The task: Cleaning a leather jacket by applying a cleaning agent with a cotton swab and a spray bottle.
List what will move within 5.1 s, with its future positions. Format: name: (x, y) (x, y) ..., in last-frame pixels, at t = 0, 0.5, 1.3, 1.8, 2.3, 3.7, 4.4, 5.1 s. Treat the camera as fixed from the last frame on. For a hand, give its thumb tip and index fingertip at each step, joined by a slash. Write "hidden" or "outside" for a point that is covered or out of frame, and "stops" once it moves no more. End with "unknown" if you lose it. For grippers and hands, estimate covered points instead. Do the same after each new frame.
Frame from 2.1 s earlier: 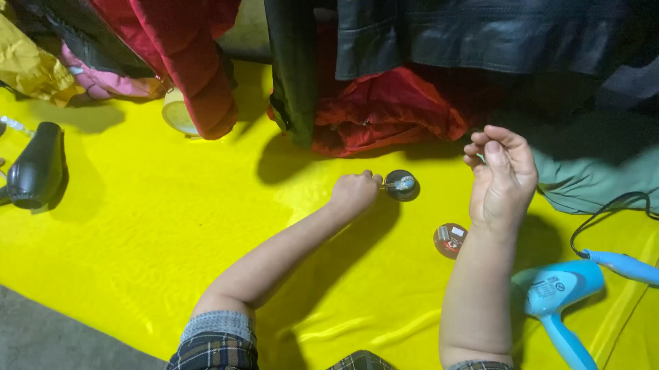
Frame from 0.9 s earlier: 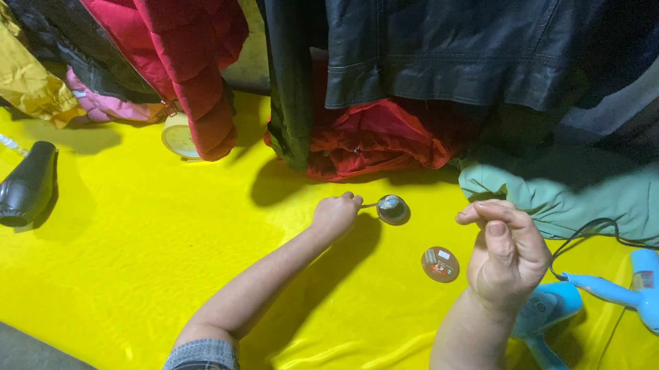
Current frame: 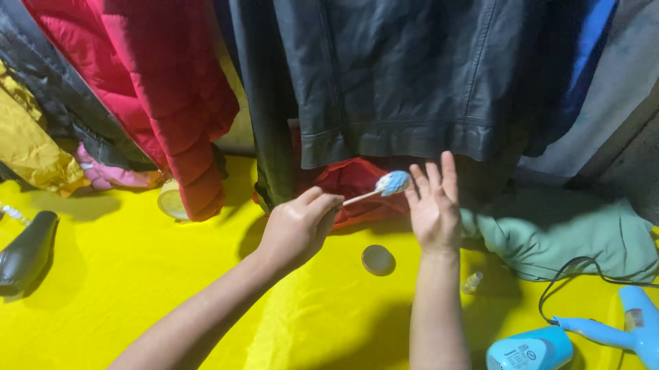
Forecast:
wooden swab with blue-white tip: (364, 196) (396, 128) (413, 115) (419, 113) (402, 96) (382, 119) (385, 92) (369, 121)
left hand: (336, 207)/(340, 205) (359, 141)/(363, 140) (376, 121)/(369, 123) (385, 112)/(378, 118) (362, 108)/(360, 106) (351, 142)/(355, 146) (358, 116)/(361, 120) (338, 138)/(343, 140)
right hand: (440, 187)/(448, 153) (421, 207)/(437, 160) (472, 162)/(455, 150) (477, 173)/(475, 164) (462, 171)/(459, 159) (457, 175)/(454, 163) (453, 176)/(449, 168) (454, 177)/(445, 169)

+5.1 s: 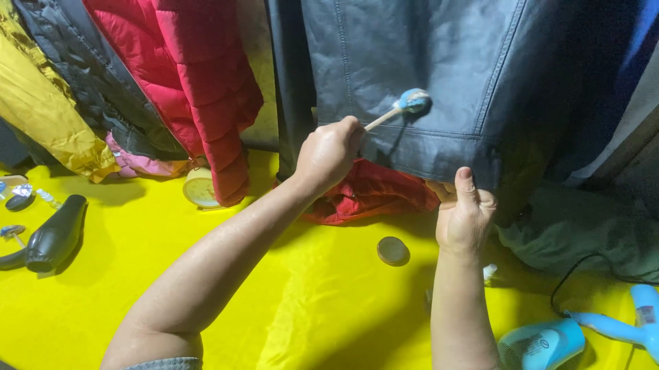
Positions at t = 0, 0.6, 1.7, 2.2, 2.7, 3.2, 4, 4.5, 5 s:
wooden swab with blue-white tip: (387, 116) (389, 140) (379, 136) (353, 124) (364, 131) (371, 140) (437, 145) (443, 145) (415, 161)
black leather jacket: (422, 82) (423, 81) (427, 68) (430, 71) (426, 67) (432, 71) (412, 66) (399, 83) (392, 87)
left hand: (356, 132)/(361, 135) (360, 158)/(361, 156) (349, 154)/(353, 152) (328, 147)/(330, 145) (352, 155)/(359, 156) (370, 147)/(376, 144) (372, 178)/(370, 151) (360, 188)/(356, 155) (353, 191)/(345, 163)
right hand: (468, 174)/(460, 165) (469, 176)/(458, 169) (447, 139)/(432, 124) (442, 148)/(436, 132) (444, 147)/(432, 135) (397, 179)/(392, 166) (445, 189)/(441, 174) (449, 195)/(450, 179) (434, 208)/(433, 186)

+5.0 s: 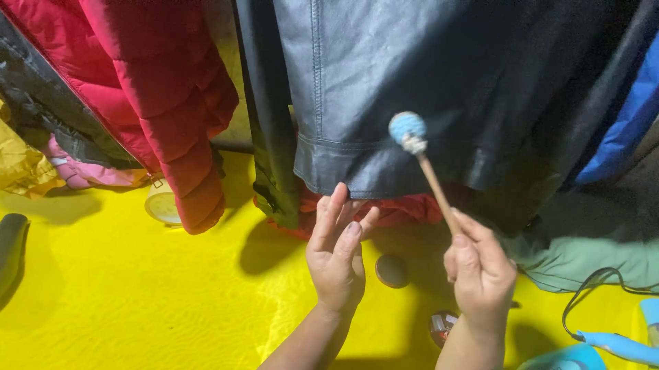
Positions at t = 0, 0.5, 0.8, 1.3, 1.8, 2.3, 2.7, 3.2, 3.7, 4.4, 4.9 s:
wooden swab with blue-white tip: (432, 182) (471, 167) (412, 185) (457, 171) (436, 167) (488, 167) (482, 170) (510, 170) (498, 173) (494, 174) (484, 168)
black leather jacket: (412, 92) (443, 73) (445, 80) (435, 98) (439, 103) (429, 101) (429, 102) (411, 107) (415, 97) (417, 101) (421, 103)
left hand: (358, 227)/(346, 189) (416, 188)/(419, 148) (413, 198)/(400, 152) (415, 231)/(397, 183) (423, 220)/(415, 171) (410, 223)/(401, 173) (399, 210)/(391, 168) (397, 239)/(355, 176) (427, 211)/(422, 165) (427, 213)/(422, 170) (440, 221)/(435, 177)
right hand: (458, 242)/(456, 215) (480, 238)/(490, 207) (442, 242)/(442, 216) (458, 241)/(466, 208) (449, 236)/(450, 205) (484, 235)/(493, 202) (482, 236)/(491, 202) (510, 245)/(521, 212) (505, 246)/(510, 213) (504, 246)/(509, 213) (492, 245)/(498, 208)

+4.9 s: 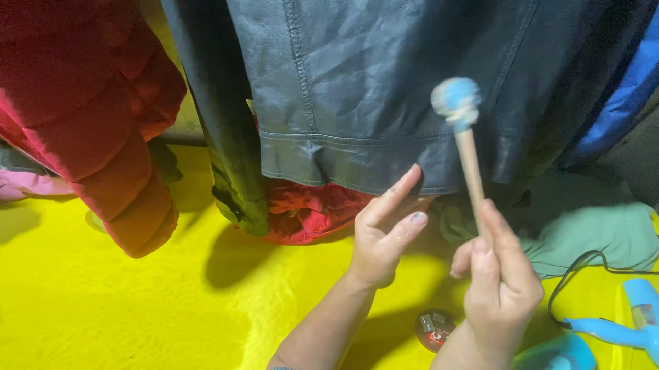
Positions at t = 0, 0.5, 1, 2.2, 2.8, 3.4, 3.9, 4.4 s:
wooden swab with blue-white tip: (470, 162) (466, 159) (440, 174) (390, 166) (386, 168) (439, 162) (455, 162) (501, 163)
black leather jacket: (396, 90) (402, 93) (401, 94) (401, 70) (409, 72) (414, 74) (408, 74) (400, 63)
left hand: (422, 225)/(415, 175) (422, 223)/(415, 176) (423, 224)/(417, 176) (346, 204)/(341, 166) (354, 207)/(348, 170) (348, 206)/(345, 171) (332, 200)/(332, 171) (415, 179)/(415, 125)
right hand: (480, 249)/(486, 208) (476, 241)/(488, 204) (469, 261)/(469, 224) (414, 241)/(410, 201) (410, 247)/(411, 208) (452, 237)/(455, 199) (466, 240)/(473, 203) (502, 247)/(511, 209)

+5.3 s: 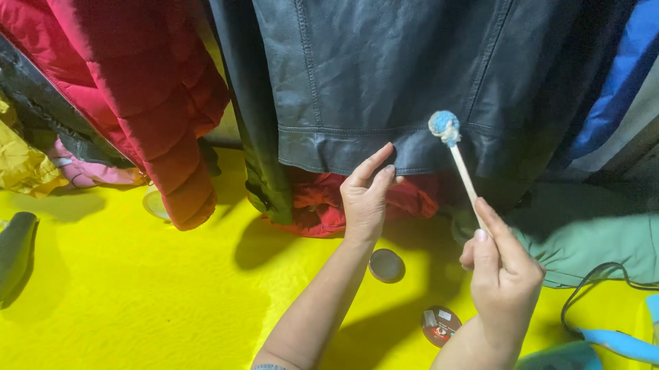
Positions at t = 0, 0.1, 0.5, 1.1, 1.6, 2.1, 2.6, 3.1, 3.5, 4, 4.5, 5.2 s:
wooden swab with blue-white tip: (462, 172) (484, 169) (459, 172) (484, 156) (432, 157) (453, 146) (462, 153) (491, 251) (522, 355) (396, 298) (387, 307) (387, 307)
black leather jacket: (402, 82) (400, 82) (402, 83) (410, 87) (410, 89) (411, 88) (405, 91) (390, 103) stops
left hand: (391, 173)/(387, 147) (390, 175)/(386, 149) (390, 176)/(388, 151) (398, 186)/(397, 160) (399, 190)/(397, 165) (400, 189)/(399, 165) (397, 190)/(395, 166) (354, 231)/(357, 210) (328, 259)/(329, 250) stops
right hand: (481, 239)/(481, 205) (493, 233)/(496, 201) (480, 243)/(481, 209) (486, 229)/(494, 194) (446, 228)/(446, 196) (456, 218)/(466, 184) (468, 229)/(475, 192) (598, 324)/(562, 312) (470, 353)/(499, 334) (377, 328)/(385, 311) (367, 369)/(383, 328) (430, 315)/(435, 312)

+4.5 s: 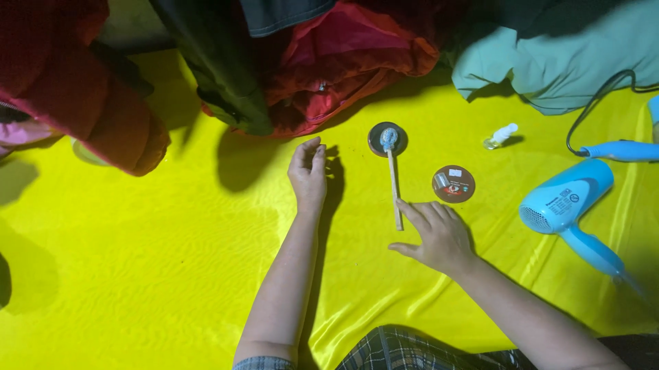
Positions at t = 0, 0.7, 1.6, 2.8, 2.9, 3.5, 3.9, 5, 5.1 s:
small spray bottle with white nozzle: (500, 137) (500, 137) (502, 114) (462, 29) (456, 31) (445, 30) outside outside hidden
left hand: (324, 150)/(321, 140) (324, 149)/(323, 140) (325, 153)/(325, 144) (325, 158)/(327, 149) stops
right hand: (390, 241)/(397, 201) (440, 174)/(444, 170) (488, 113)/(497, 102) (501, 17)/outside (487, 24)/outside (469, 7)/(421, 14) outside outside outside

